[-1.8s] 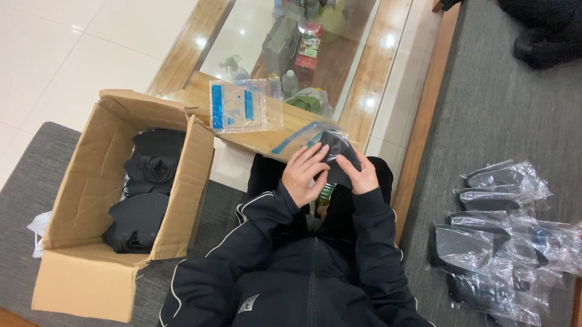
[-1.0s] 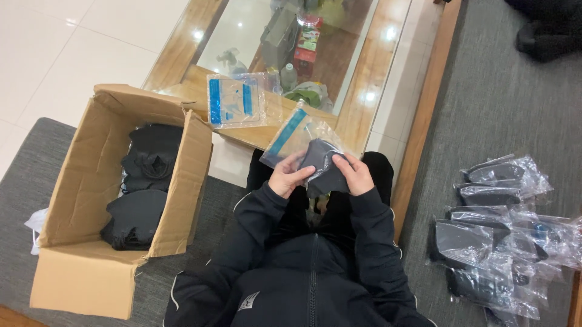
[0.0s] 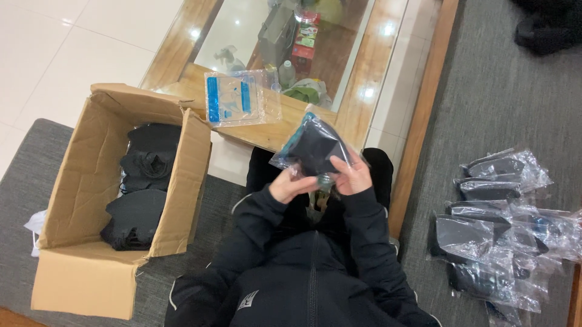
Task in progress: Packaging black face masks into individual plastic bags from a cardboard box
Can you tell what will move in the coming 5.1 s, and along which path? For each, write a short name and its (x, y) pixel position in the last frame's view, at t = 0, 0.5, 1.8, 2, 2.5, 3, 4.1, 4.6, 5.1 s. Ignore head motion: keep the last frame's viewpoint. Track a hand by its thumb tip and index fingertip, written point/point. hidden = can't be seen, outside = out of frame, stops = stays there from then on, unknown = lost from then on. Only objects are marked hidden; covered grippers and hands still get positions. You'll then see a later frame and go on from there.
clear plastic bag of black masks: (315, 151) (308, 167) (390, 150) (505, 213) (485, 296) (418, 296) stops
stack of black face masks: (135, 217) (135, 217) (135, 217) (135, 217) (135, 217) (135, 217) (166, 206) (159, 208) (67, 178)
left hand: (322, 179)/(321, 164) (305, 164)/(301, 146) (292, 173)/(298, 165) (291, 171)/(297, 164) (293, 172)/(297, 166) (281, 174)/(285, 169) (150, 216)/(147, 184) (146, 217)/(139, 192) (73, 194)/(43, 189)
right hand: (326, 156)/(337, 139) (333, 158)/(339, 144) (380, 157)/(400, 150) (439, 213)/(463, 215) (459, 302)/(478, 307) unknown

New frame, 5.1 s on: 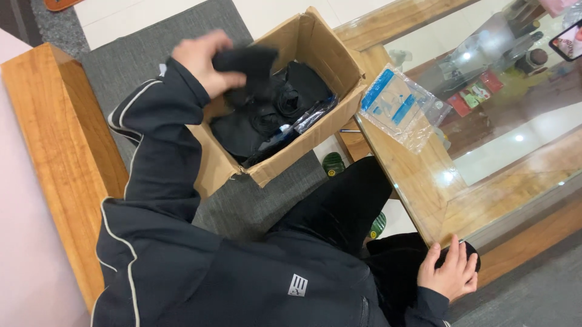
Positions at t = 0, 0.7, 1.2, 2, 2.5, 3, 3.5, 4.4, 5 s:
stack of black face masks: (246, 65) (429, 211) (446, 207) (446, 200) (414, 195) (406, 189) (391, 184) (385, 191) (387, 194)
single black face mask: hidden hidden hidden hidden hidden hidden hidden (464, 202) (450, 207)
left hand: (244, 82)/(230, 61) (427, 207)/(451, 199) (431, 208)/(460, 198) (414, 222)/(408, 203) (409, 208)/(395, 185) (403, 202)/(385, 182) (396, 202)/(390, 183) (386, 204)/(378, 187) (387, 209)/(391, 198)
right hand: (437, 246)/(456, 238) (427, 217)/(447, 206) (427, 212)/(456, 206) (443, 210)/(460, 208) (423, 212)/(462, 208) (416, 211)/(425, 208) (408, 207)/(413, 205) (460, 219)/(469, 224) (427, 220)/(444, 213)

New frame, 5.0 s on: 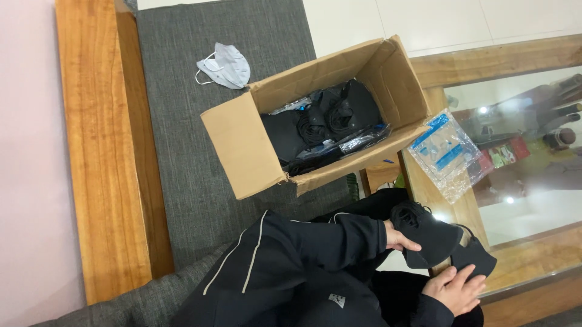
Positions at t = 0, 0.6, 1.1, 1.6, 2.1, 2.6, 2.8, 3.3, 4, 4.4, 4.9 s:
stack of black face masks: (427, 234) (428, 240) (426, 238) (426, 235) (448, 258) (451, 260) (448, 258) (466, 268) (484, 285) (481, 281) (479, 275)
single black face mask: (475, 260) (472, 260) (470, 257) (487, 257) stops
long plastic-wrapped pack of black masks: (350, 146) (350, 146) (350, 146) (350, 146) (365, 139) (360, 137) (358, 135) (358, 131) (367, 139) stops
left hand: (419, 248)/(421, 237) (419, 252)/(422, 244) (418, 252)/(421, 243) (416, 252)/(420, 234) (359, 140)/(352, 137) (357, 141)/(349, 143) (352, 131)/(346, 137) (341, 129)/(344, 127) (326, 112)/(326, 101) (326, 131)/(321, 107) (337, 144)/(331, 116)
right hand: (455, 269)/(474, 266) (458, 267)/(470, 265) (464, 264)/(474, 262) (427, 252)/(438, 251) (447, 275)/(462, 265) (449, 273)/(467, 271) (446, 277)/(461, 267) (463, 290)/(479, 277) (484, 307)/(493, 292) (479, 304)/(492, 291) (480, 299)/(490, 284)

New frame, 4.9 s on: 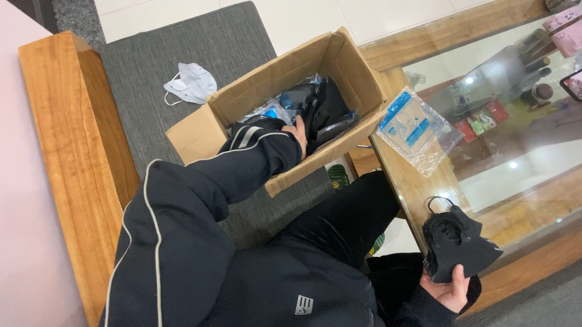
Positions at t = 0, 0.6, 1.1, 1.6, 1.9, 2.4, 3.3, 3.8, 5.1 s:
stack of black face masks: (457, 245) (456, 245) (455, 250) (451, 248) (434, 235) (423, 221) (402, 208) (389, 201) (396, 209)
single black face mask: hidden hidden hidden hidden hidden hidden hidden (455, 232) (471, 237)
left hand: (308, 141)/(297, 115) (300, 128)/(286, 110) (295, 91)/(278, 92) (290, 97)/(270, 92) (374, 203)/(367, 199) (414, 232)/(413, 211) (394, 225)/(393, 203) (389, 218)/(388, 196) (394, 226)/(390, 203)
right hand: (460, 268)/(471, 252) (459, 267)/(472, 251) (457, 270)/(474, 253) (455, 261)/(472, 258) (435, 252)/(458, 248) (432, 247)/(473, 248) (432, 241)/(438, 238) (451, 244)/(457, 247) (432, 230)/(444, 222)

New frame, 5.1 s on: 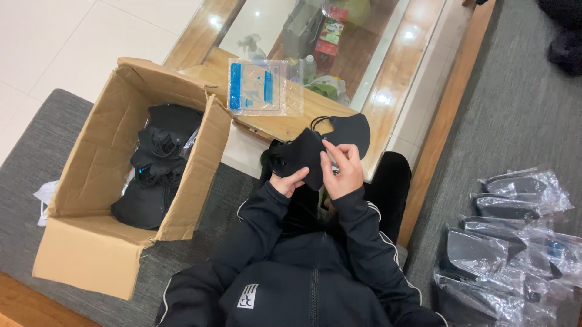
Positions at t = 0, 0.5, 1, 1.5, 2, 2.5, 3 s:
right hand: (324, 153)/(324, 141) (315, 157)/(318, 152) (323, 160)/(327, 154) (360, 146)/(363, 144) (359, 147)/(373, 137) (341, 150)/(342, 141) (318, 155)/(320, 141)

